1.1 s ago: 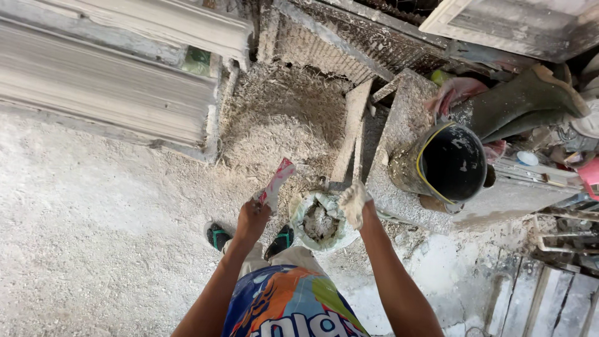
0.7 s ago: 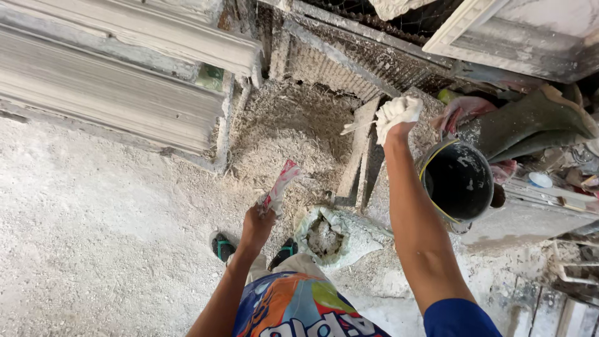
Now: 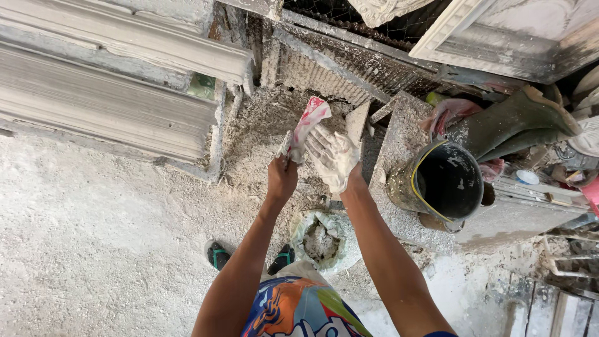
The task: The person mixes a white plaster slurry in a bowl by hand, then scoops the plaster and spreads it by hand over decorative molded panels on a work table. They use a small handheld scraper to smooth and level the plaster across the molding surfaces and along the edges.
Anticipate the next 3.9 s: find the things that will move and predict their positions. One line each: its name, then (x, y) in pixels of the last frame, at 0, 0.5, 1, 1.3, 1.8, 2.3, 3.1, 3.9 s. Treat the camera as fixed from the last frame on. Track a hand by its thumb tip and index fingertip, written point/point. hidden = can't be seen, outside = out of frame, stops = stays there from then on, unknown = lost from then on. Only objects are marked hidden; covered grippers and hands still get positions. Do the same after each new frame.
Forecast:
red and white plastic scraper: (308, 124) (302, 129) (310, 144) (302, 141) (307, 120) (310, 145) (308, 152) (283, 164)
left hand: (294, 157)/(297, 162) (304, 164)/(313, 168) (307, 175)/(316, 180) (292, 176)/(302, 174) (287, 153)/(292, 160) (297, 173)/(300, 177) (303, 170)/(301, 176) (276, 180)/(270, 181)
right hand: (338, 134)/(318, 129) (321, 105)/(299, 101) (320, 113)/(307, 113) (331, 120)/(334, 102) (321, 158)/(315, 141) (323, 159)/(321, 150) (315, 170)/(304, 148) (352, 152)/(354, 140)

